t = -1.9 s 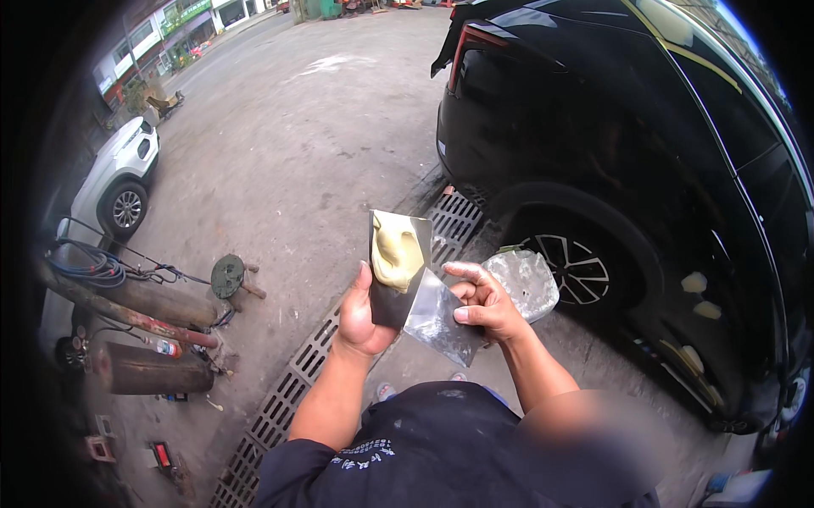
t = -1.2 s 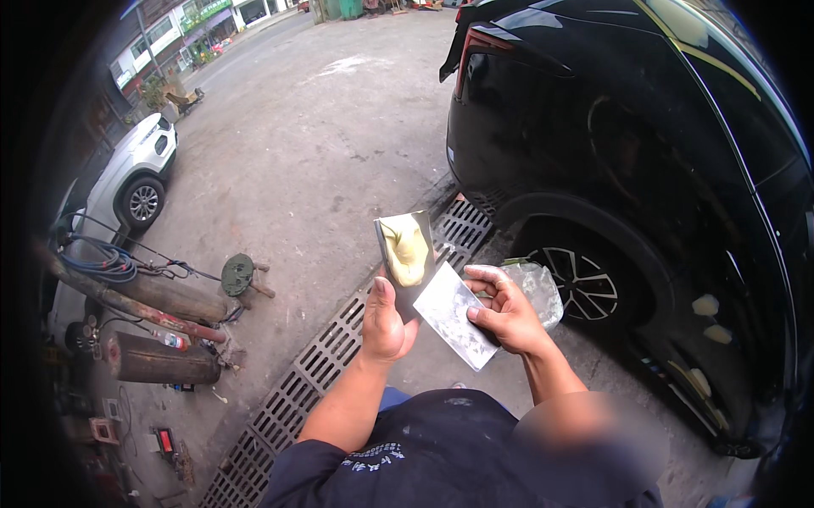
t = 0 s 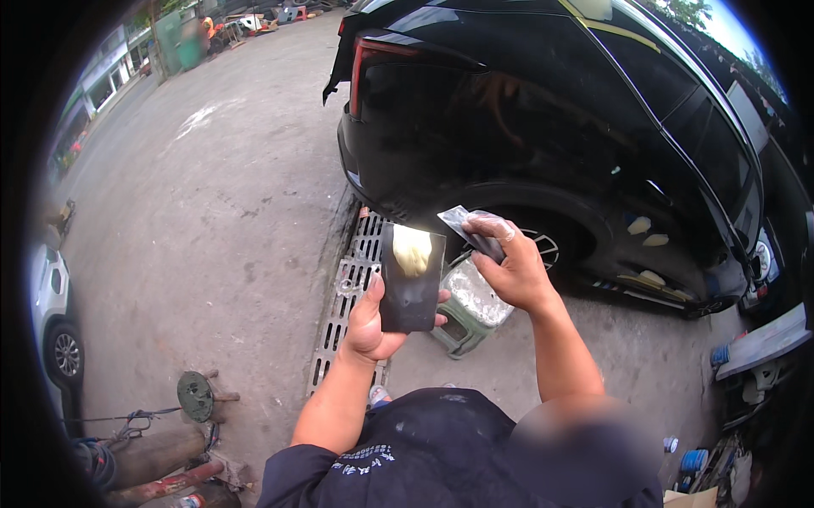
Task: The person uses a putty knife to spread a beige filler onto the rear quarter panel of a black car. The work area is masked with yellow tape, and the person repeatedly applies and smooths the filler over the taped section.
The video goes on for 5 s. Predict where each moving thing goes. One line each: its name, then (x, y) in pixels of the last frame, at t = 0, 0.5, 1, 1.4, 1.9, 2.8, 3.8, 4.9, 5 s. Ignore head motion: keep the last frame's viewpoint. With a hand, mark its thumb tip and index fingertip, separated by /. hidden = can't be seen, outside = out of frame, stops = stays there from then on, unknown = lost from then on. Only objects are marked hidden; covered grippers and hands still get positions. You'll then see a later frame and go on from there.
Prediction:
large dark metal filler mixing plate: (412, 278) (403, 257) (438, 296) (432, 251) (429, 303) (418, 283) (432, 291) (406, 279) (412, 308)
small metal putty knife: (471, 232) (445, 273) (487, 254) (459, 295) (473, 270) (475, 269) (516, 255) (467, 271) (458, 276)
left hand: (372, 271)/(419, 257) (381, 267)/(405, 243) (398, 279)/(447, 270) (415, 273)/(435, 244) (391, 281)/(442, 276) (387, 273)/(422, 264) (406, 283)/(435, 271) (375, 269)/(413, 257) (375, 282)/(425, 274)
right hand: (479, 258)/(468, 225) (462, 296)/(444, 263) (505, 275)/(489, 247) (470, 295)/(463, 255) (498, 298)/(486, 257) (499, 294)/(476, 260) (532, 271)/(542, 208) (493, 294)/(472, 259) (491, 297)/(459, 267)

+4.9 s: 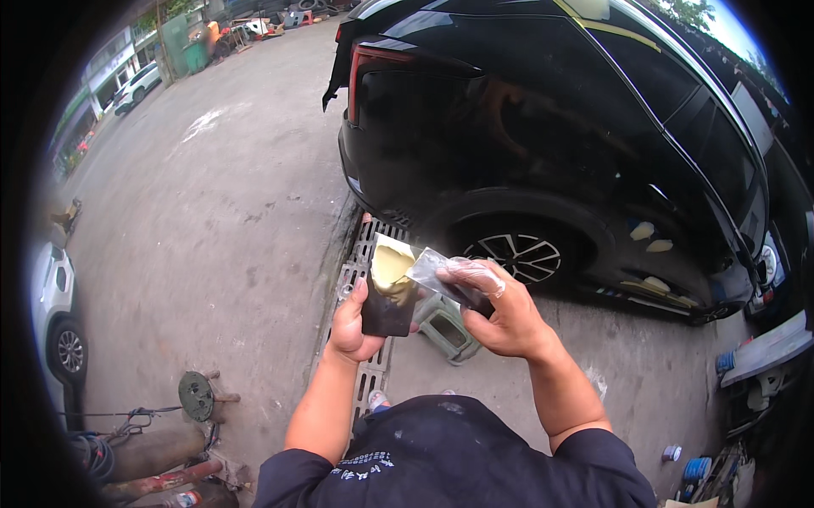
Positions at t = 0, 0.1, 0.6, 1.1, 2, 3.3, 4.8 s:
large dark metal filler mixing plate: (390, 287) (395, 316) (397, 267) (410, 300) (386, 267) (402, 310) (402, 280)
small metal putty knife: (446, 281) (435, 285) (453, 316) (488, 258) (417, 283) (465, 286) (454, 330)
left hand: (359, 277)/(399, 265) (358, 289)/(408, 282) (364, 271)/(401, 241) (379, 285)/(415, 276) (373, 287)/(389, 258) (365, 290)/(411, 287) (378, 288)/(405, 257)
right hand: (475, 304)/(450, 269) (472, 308)/(434, 277) (470, 318)/(464, 272) (507, 282)/(515, 216) (440, 309)/(415, 272) (488, 304)/(479, 257) (469, 333)/(465, 292)

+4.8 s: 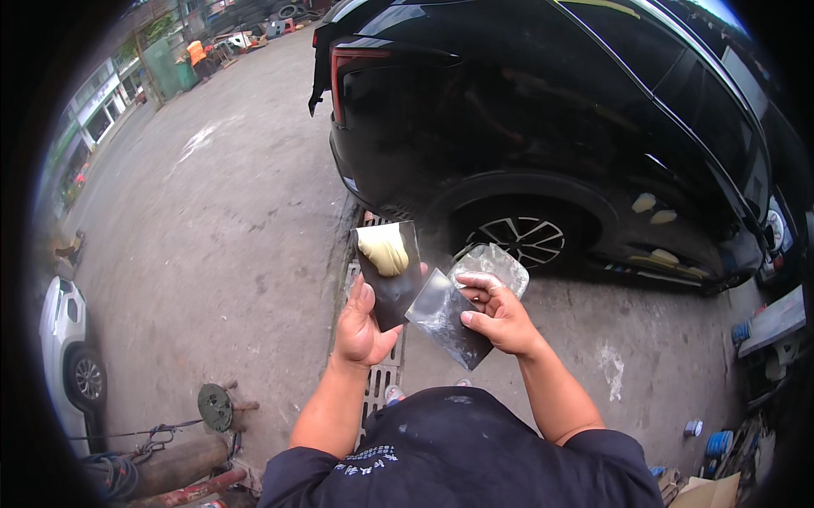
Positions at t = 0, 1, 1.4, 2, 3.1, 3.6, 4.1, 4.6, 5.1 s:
large dark metal filler mixing plate: (389, 272) (424, 275) (407, 304) (381, 267) (368, 263) (357, 321) (359, 284) (362, 287) (355, 277)
small metal putty knife: (449, 317) (449, 306) (464, 266) (410, 277) (408, 318) (374, 298) (402, 245) (395, 284) (439, 288)
left hand: (366, 281)/(392, 249) (401, 301)/(420, 270) (372, 290)/(417, 280) (359, 271)/(387, 245) (338, 290)/(373, 255) (318, 298)/(374, 295) (332, 283)/(367, 264) (332, 282)/(366, 269) (316, 278)/(363, 254)
right hand: (463, 319)/(457, 278) (457, 292)/(454, 251) (492, 286)/(491, 239) (429, 303)/(402, 274) (415, 318)/(418, 271) (415, 319)/(372, 291) (411, 276)/(399, 233) (415, 309)/(391, 274) (454, 294)/(460, 244)

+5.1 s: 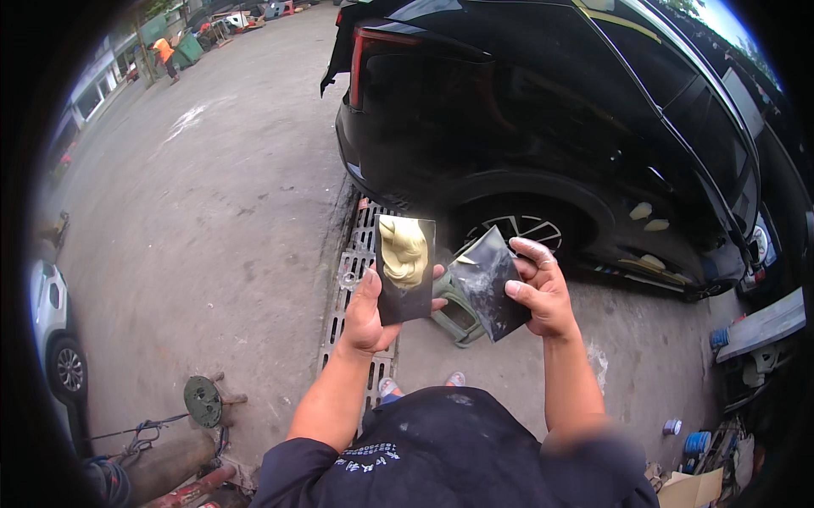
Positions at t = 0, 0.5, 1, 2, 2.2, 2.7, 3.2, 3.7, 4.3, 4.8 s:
large dark metal filler mixing plate: (406, 268) (422, 291) (414, 316) (408, 285) (421, 280) (464, 259) (516, 199) (528, 169) (566, 155) (622, 126)
small metal putty knife: (491, 283) (485, 260) (455, 279) (481, 283) (469, 307) (508, 280) (555, 257) (586, 246) (610, 243) (676, 147)
left hand: (366, 268)/(410, 245) (407, 288)/(432, 273) (372, 295)/(426, 295) (401, 301)/(401, 260) (415, 298)/(411, 259) (460, 279)/(455, 245) (516, 210)/(509, 185) (526, 176)/(522, 154) (560, 155)/(565, 145) (613, 120)/(618, 126)
right hand: (510, 289)/(510, 241) (508, 266)/(511, 205) (481, 302)/(452, 273) (490, 297)/(513, 253) (465, 331)/(479, 296) (511, 294)/(527, 257) (561, 264)/(572, 243) (596, 244)/(600, 236) (617, 243)/(625, 239) (683, 142)/(691, 149)

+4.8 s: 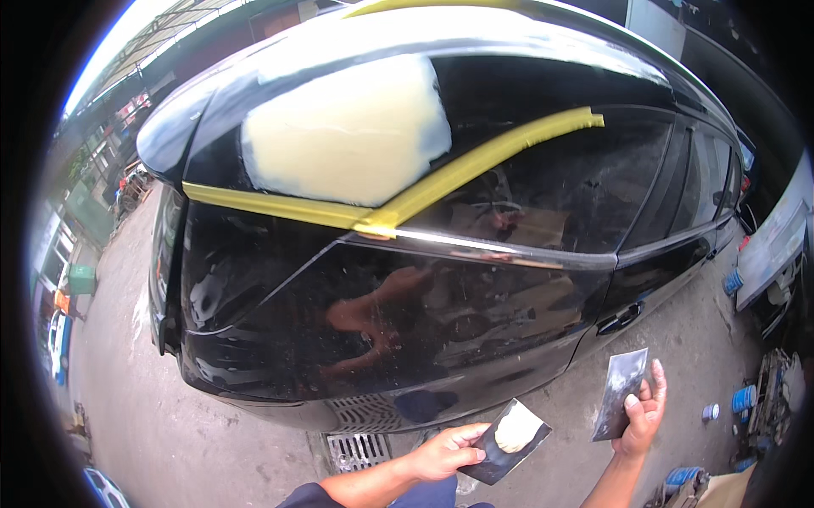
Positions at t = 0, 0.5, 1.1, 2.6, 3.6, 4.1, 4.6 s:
large dark metal filler mixing plate: (506, 442) (402, 389) (459, 342) (321, 489) (126, 208) (178, 36) (251, 15)
small metal putty knife: (621, 395) (645, 403) (567, 411) outside (523, 215) (721, 205) (651, 130)
left hand: (483, 457)/(504, 431) (366, 428)/(399, 343) (398, 422)/(444, 237) (222, 424)/(365, 433) (82, 235)/(147, 172) (147, 47)/(184, 24) (225, 11)/(253, 1)
right hand: (630, 401)/(655, 361) (663, 406)/(681, 347) (590, 383)/(559, 270) unknown

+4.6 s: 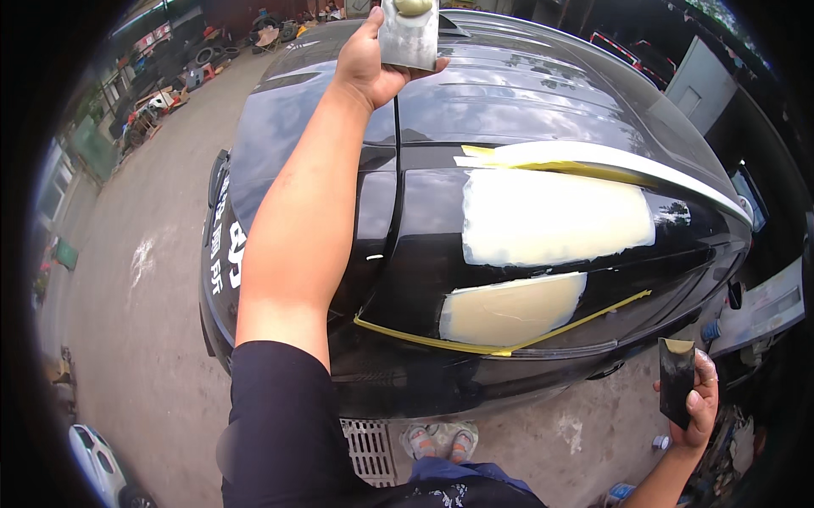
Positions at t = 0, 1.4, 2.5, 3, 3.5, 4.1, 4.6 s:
large dark metal filler mixing plate: (410, 30) (439, 40) (443, 49) (440, 57) (436, 56) (442, 43) (441, 44)
small metal putty knife: (677, 381) (509, 184) (500, 227) (501, 264) (507, 301) (550, 196) (541, 190)
left hand: (377, 9)/(412, 7) (408, 5)/(456, 10) (412, 5)/(461, 10) (408, 4)/(460, 12) (411, 8)/(460, 17) stops
right hand: (692, 401)/(693, 350) (527, 202)/(518, 177) (518, 257)/(501, 216) (511, 313)/(495, 253) (504, 350)/(495, 298) (561, 216)/(549, 177) (558, 205)/(547, 176)

